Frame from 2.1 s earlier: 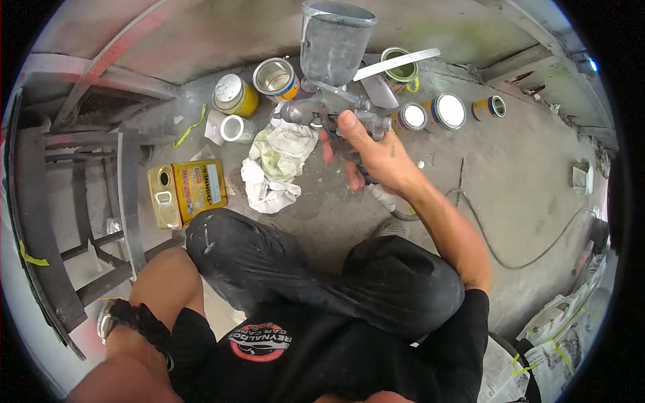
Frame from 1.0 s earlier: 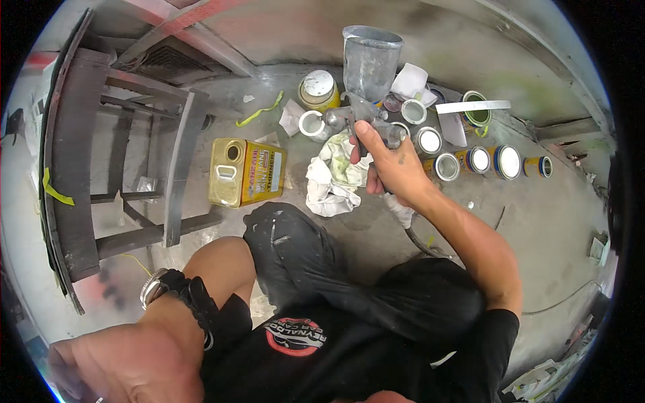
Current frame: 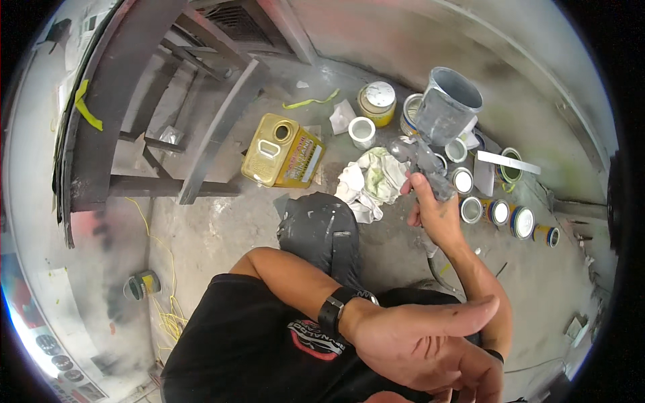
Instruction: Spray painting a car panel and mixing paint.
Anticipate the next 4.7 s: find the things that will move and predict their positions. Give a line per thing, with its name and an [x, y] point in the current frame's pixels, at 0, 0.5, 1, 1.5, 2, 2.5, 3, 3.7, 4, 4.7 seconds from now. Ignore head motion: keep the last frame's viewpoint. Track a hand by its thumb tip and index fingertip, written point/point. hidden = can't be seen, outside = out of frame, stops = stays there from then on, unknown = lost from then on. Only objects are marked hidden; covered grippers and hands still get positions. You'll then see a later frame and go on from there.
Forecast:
gray spray gun with paint cup: [431, 141] [430, 144] [456, 199] [455, 299] [448, 284] [453, 283] [452, 283] [453, 280] [461, 283] [478, 281]
large yellow and blue can: [518, 222] [518, 222] [518, 222] [518, 222] [518, 222] [518, 222] [518, 222] [518, 222] [518, 222] [547, 244]
large round metal lid: [524, 223] [524, 223] [524, 223] [524, 223] [524, 223] [526, 230] [533, 235] [523, 179] [543, 197] [543, 197]
left hand: [498, 299]/outside [469, 285]/outside [458, 335]/[471, 302] [501, 240]/[517, 214] [504, 233]/[525, 211] [508, 236]/[522, 201] [510, 236]/[530, 215] [500, 179]/[500, 142] [500, 237]/[526, 200] [531, 258]/[567, 202]
right hand: [415, 173]/[411, 186] [411, 173]/[408, 187] [447, 238]/[454, 217] [432, 304]/[431, 299] [426, 289]/[438, 283] [432, 287]/[444, 283] [430, 288]/[432, 285] [429, 286]/[433, 284] [438, 286]/[451, 283] [461, 281]/[474, 281]

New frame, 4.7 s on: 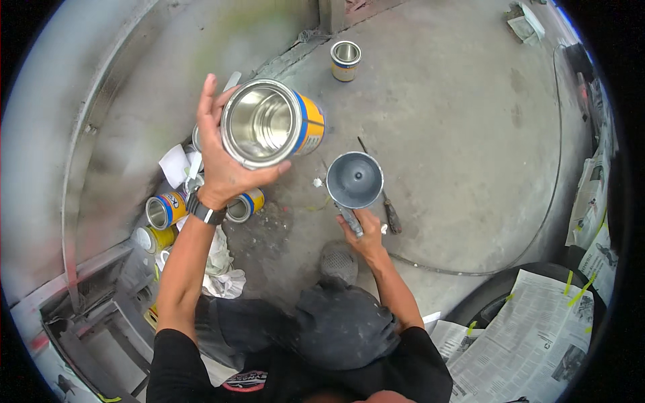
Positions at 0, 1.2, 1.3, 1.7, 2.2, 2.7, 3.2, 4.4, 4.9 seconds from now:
gray spray gun with paint cup: [352, 193] [334, 173] [324, 176] [314, 179] [313, 179] [323, 188] [331, 196] [363, 211] [362, 189]
large yellow and blue can: [272, 124] [235, 165] [247, 168] [253, 171] [249, 165] [268, 172] [270, 166] [268, 124] [268, 124]
small yellow and blue can: [345, 60] [345, 60] [345, 60] [345, 60] [345, 60] [345, 60] [345, 60] [334, 59] [317, 92]
left hand: [287, 161]/[215, 75] [254, 204]/[174, 94] [257, 205]/[199, 97] [259, 206]/[279, 118] [264, 208]/[300, 122] [269, 210]/[254, 109] [276, 201]/[235, 93] [347, 73]/[322, 44] [321, 115]/[281, 57]
right hand: [337, 220]/[345, 202] [323, 208]/[334, 185] [319, 211]/[328, 187] [310, 215]/[319, 189] [310, 215]/[319, 190] [313, 220]/[321, 197] [317, 225]/[324, 208] [344, 233]/[353, 225] [342, 216]/[351, 201]

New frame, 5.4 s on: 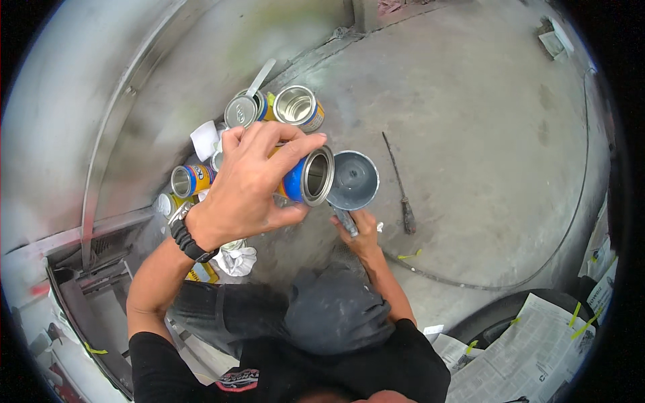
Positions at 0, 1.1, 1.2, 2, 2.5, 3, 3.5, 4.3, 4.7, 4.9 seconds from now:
gray spray gun with paint cup: [349, 191] [328, 192] [328, 192] [338, 187] [378, 194] [381, 192] [365, 193] stops
small yellow and blue can: [297, 173] [268, 170] [268, 169] [297, 157] [342, 84] [335, 90] stops
small round metal lid: hidden hidden hidden hidden hidden [278, 143] [279, 143] [280, 142] [274, 133] [279, 109]
left hand: [292, 202]/[322, 139] [280, 210]/[337, 159] [279, 210]/[337, 160] [294, 177]/[300, 112] [347, 97]/[337, 63] [290, 111]/[286, 89] [286, 154]/[282, 130] [280, 152]/[283, 128] [279, 139]/[273, 117] [285, 116]/[271, 96]
right hand: [330, 218]/[340, 204] [321, 220]/[331, 199] [320, 220]/[331, 199] [323, 218]/[333, 199] [351, 220]/[362, 200] [355, 218]/[366, 198] [342, 221]/[350, 199] stops

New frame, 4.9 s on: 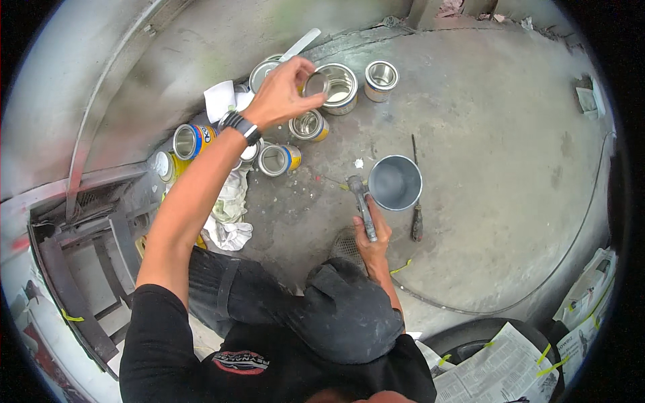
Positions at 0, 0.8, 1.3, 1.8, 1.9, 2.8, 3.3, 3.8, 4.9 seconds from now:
gray spray gun with paint cup: [383, 191] [384, 194] [382, 183] [372, 175] [372, 178] [353, 185] [353, 185] [370, 186] [385, 186]
large round metal lid: [264, 76] [264, 76] [264, 76] [264, 76] [264, 76] [264, 76] [264, 76] [264, 76] [305, 76]
small yellow and blue can: [308, 125] [308, 125] [311, 125] [314, 122] [313, 131] [314, 165] [316, 166] [324, 145] [320, 133]
small round metal lid: [316, 87] [381, 74] stops
left hand: [321, 96]/[309, 70] [385, 89]/[374, 64] [313, 138]/[303, 102] [320, 144]/[294, 87] [325, 157]/[307, 87] [311, 198]/[359, 141] [313, 197]/[361, 142] [320, 165]/[319, 117] [309, 91]/[296, 59]
right hand: [355, 216]/[367, 197] [356, 220]/[370, 201] [359, 209]/[373, 191] [352, 204]/[366, 190] [351, 204]/[365, 190] [337, 207]/[351, 191] [337, 206]/[350, 191] [344, 208]/[358, 198] [357, 209]/[370, 200]

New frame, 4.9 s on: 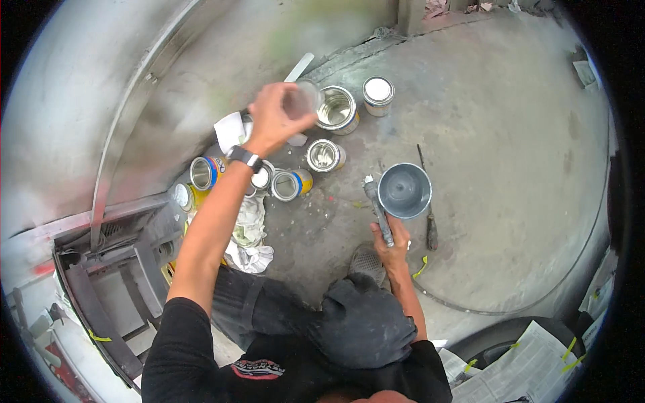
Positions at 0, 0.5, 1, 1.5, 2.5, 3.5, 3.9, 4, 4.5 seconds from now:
gray spray gun with paint cup: [395, 198] [393, 203] [398, 202] [395, 199] [407, 184] [276, 167] [297, 203] [294, 200] [293, 197]
large round metal lid: [302, 101] [336, 106] [330, 105] stops
small round metal lid: [378, 90] [378, 90] [370, 81] [321, 153] stops
left hand: [309, 114]/[293, 85] [353, 119]/[338, 86] [377, 92]/[370, 67] [323, 170]/[319, 147] [311, 248]/[311, 231] [173, 251]/[164, 245] [217, 226]/[220, 211] [234, 234]/[239, 217] [233, 220]/[237, 200]
right hand: [369, 224]/[381, 214] [369, 226]/[381, 217] [373, 227]/[385, 216] [373, 224]/[385, 213] [367, 227]/[375, 207] [291, 228]/[296, 207] [301, 248]/[293, 228] [298, 246]/[289, 228] [302, 238]/[291, 216]

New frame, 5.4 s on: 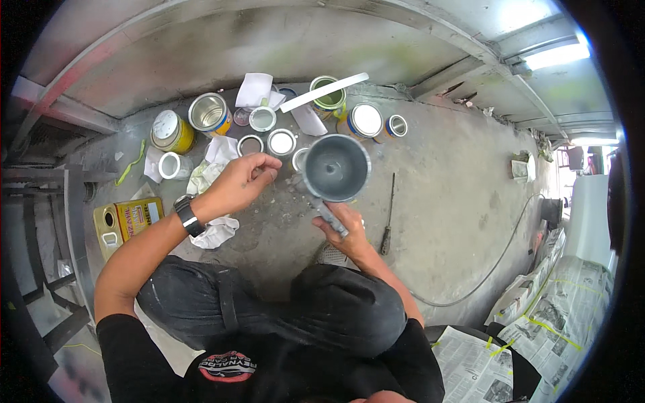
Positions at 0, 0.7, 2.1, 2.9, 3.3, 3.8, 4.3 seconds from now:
gray spray gun with paint cup: [333, 181] [342, 177] [317, 180] [315, 180] stops
left hand: [274, 173]/[278, 165] [276, 174]/[279, 167] [285, 189]/[283, 186] stops

